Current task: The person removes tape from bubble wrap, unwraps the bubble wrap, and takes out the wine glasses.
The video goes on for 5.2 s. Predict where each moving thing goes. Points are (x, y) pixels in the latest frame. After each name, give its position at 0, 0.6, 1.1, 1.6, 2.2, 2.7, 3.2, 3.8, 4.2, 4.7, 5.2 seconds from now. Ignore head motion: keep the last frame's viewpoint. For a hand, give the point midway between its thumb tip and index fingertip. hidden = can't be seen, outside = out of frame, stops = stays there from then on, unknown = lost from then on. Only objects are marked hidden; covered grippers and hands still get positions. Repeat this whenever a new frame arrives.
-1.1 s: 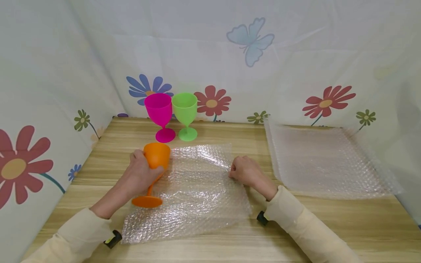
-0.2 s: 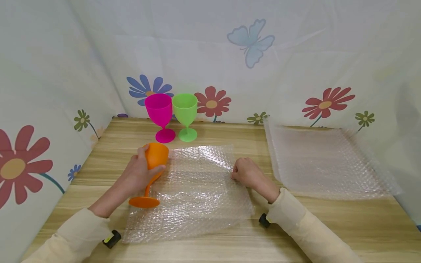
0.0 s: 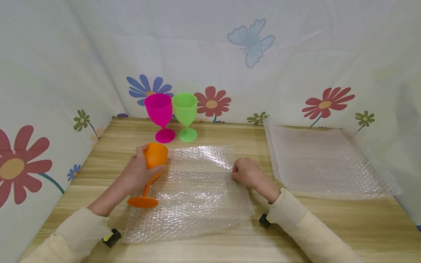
orange plastic wine glass: (151, 170) (147, 171) (145, 170) (141, 170) (138, 171) (138, 171) (139, 166) (136, 156) (136, 153) (135, 149) (136, 145)
left hand: (152, 155) (145, 156) (145, 156) (140, 157) (136, 158) (135, 157) (134, 149) (134, 143) (132, 138) (125, 133) (127, 133)

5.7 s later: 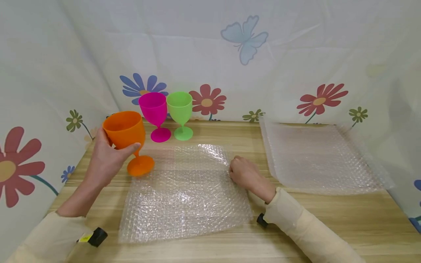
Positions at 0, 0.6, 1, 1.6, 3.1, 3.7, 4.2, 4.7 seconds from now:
orange plastic wine glass: (130, 140) (126, 134) (123, 130) (125, 124) (125, 120) stops
clear bubble wrap sheet: (185, 190) (185, 191) (184, 190) (185, 190) (185, 191) (186, 190) (186, 192) (196, 188)
left hand: (126, 131) (120, 126) (117, 122) (119, 116) stops
right hand: (230, 174) (230, 174) (230, 174) (229, 174) (228, 173) (230, 174) (230, 169) (239, 164)

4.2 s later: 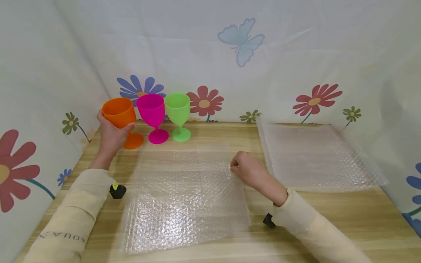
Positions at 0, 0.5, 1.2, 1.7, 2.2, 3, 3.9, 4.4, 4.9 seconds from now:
clear bubble wrap sheet: (185, 193) (196, 189) (216, 181) (236, 172) (262, 163) (292, 147) (311, 145) (313, 149) (312, 154)
right hand: (229, 169) (237, 164) (254, 154) (273, 141) (296, 131) (328, 117) (344, 118) (341, 124) (340, 129)

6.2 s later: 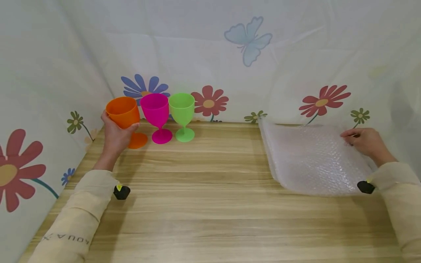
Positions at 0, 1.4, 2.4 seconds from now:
right hand: (336, 138) (332, 147) unknown

